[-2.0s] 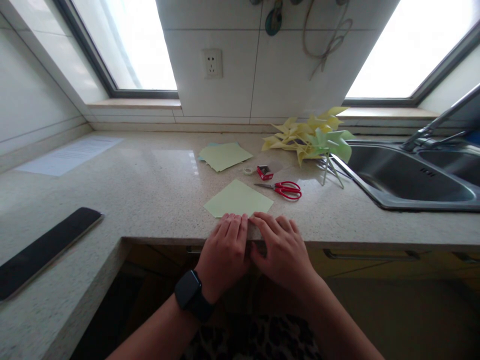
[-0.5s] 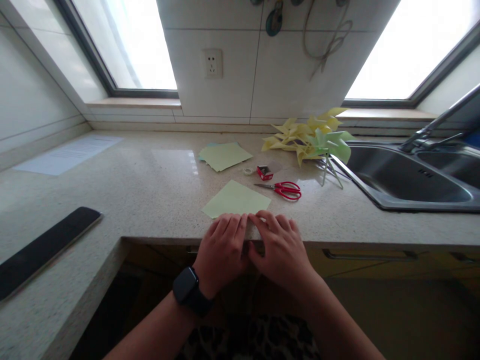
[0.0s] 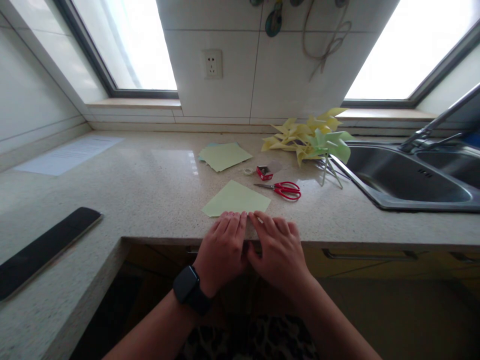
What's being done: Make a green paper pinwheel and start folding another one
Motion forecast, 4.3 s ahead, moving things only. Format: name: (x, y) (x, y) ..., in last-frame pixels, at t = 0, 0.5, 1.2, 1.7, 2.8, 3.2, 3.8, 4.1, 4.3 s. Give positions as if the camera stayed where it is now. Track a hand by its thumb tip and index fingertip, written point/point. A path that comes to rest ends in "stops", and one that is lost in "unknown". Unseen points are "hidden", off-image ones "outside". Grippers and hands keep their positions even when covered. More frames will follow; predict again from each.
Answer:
light green paper sheet: (236, 200) (235, 200) (236, 199) (241, 209) (241, 218) (241, 221) (241, 219) stops
left hand: (246, 243)/(248, 215) (245, 244)/(247, 215) (239, 231)/(242, 217) (224, 227)/(231, 228) (223, 248)/(233, 235) (224, 247)/(232, 238) (221, 247)/(232, 234) (228, 245)/(234, 231) (227, 245)/(234, 228)
right hand: (253, 243)/(250, 214) (252, 243)/(250, 213) (249, 233)/(248, 214) (257, 239)/(250, 227) (259, 242)/(254, 239) (258, 243)/(256, 243) (261, 244)/(255, 240) (260, 243)/(255, 236) (260, 243)/(255, 234)

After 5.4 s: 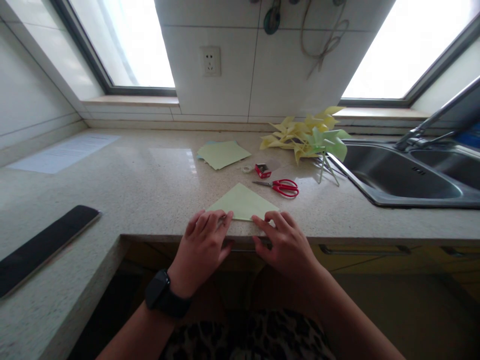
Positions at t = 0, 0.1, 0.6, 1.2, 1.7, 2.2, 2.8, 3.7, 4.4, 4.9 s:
left hand: (228, 239)/(233, 214) (228, 240)/(234, 214) (234, 241)/(242, 216) (236, 240)/(241, 216) (235, 243)/(243, 222) (240, 241)/(243, 222) (239, 241)/(244, 221) (239, 240)/(245, 215) (238, 241)/(244, 216) (238, 242)/(244, 221)
right hand: (257, 236)/(253, 217) (257, 236)/(253, 217) (254, 239)/(250, 217) (246, 242)/(244, 217) (252, 240)/(245, 225) (251, 240)/(245, 223) (249, 241)/(246, 220) (251, 240)/(245, 216) (250, 242)/(246, 217) (249, 242)/(246, 221)

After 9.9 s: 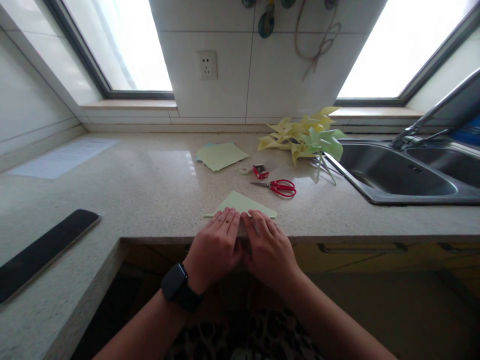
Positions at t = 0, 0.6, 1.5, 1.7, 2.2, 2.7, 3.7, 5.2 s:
left hand: (236, 241)/(241, 215) (237, 241)/(242, 212) (237, 241)/(240, 219) (238, 242)/(240, 218) (233, 242)/(241, 213) (235, 242)/(241, 213) (239, 241)/(245, 216) (231, 217)/(240, 215)
right hand: (245, 241)/(243, 214) (246, 242)/(242, 212) (247, 244)/(242, 220) (246, 243)/(242, 217) (245, 243)/(244, 211) (248, 240)/(243, 217) (251, 240)/(245, 217) (249, 213)/(247, 214)

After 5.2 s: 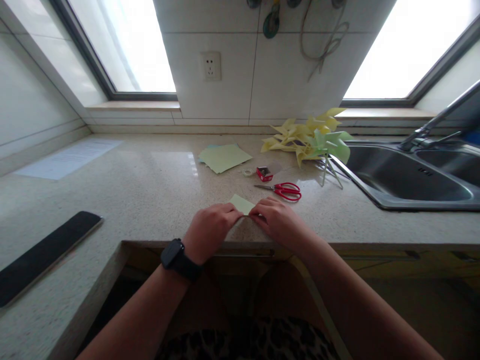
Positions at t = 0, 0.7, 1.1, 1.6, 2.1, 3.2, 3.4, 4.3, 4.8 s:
light green paper sheet: (242, 207) (240, 225) (243, 231) (240, 232) (251, 232) (253, 235) (253, 235) (247, 238) (249, 237)
left hand: (234, 221)/(244, 219) (224, 245)/(234, 235) (228, 248)/(234, 240) (240, 241)/(243, 241) (249, 237)/(248, 241) (247, 230)/(247, 224) (248, 230)/(246, 227) (246, 231)/(237, 233) (244, 230)/(244, 227)
right hand: (253, 217)/(251, 219) (257, 242)/(253, 240) (258, 247)/(256, 251) (253, 256)/(247, 256) (251, 245)/(257, 227) (250, 250)/(245, 245) (250, 251)/(244, 249) (244, 254)/(238, 258) (248, 250)/(244, 262)

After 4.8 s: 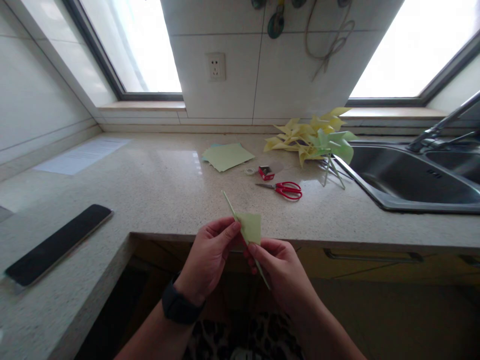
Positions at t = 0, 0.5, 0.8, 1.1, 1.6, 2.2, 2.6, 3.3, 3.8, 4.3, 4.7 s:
light green paper sheet: (248, 232) (248, 236) (247, 236) (247, 235) (246, 236) (244, 236) (246, 236) (243, 238) stops
left hand: (243, 225)/(244, 222) (244, 225)/(245, 229) (244, 226)/(240, 230) (244, 225)/(236, 229) (245, 226)/(235, 231) (245, 226)/(233, 230) (245, 231)/(238, 228) stops
right hand: (247, 243)/(243, 255) (248, 247)/(243, 255) (247, 246)/(241, 256) (245, 245)/(238, 253) (245, 248)/(238, 251) (245, 250)/(238, 255) (246, 246)/(239, 261) (246, 251)/(248, 254) (246, 249)/(248, 261) (246, 252)/(246, 261) (247, 250)/(246, 268)

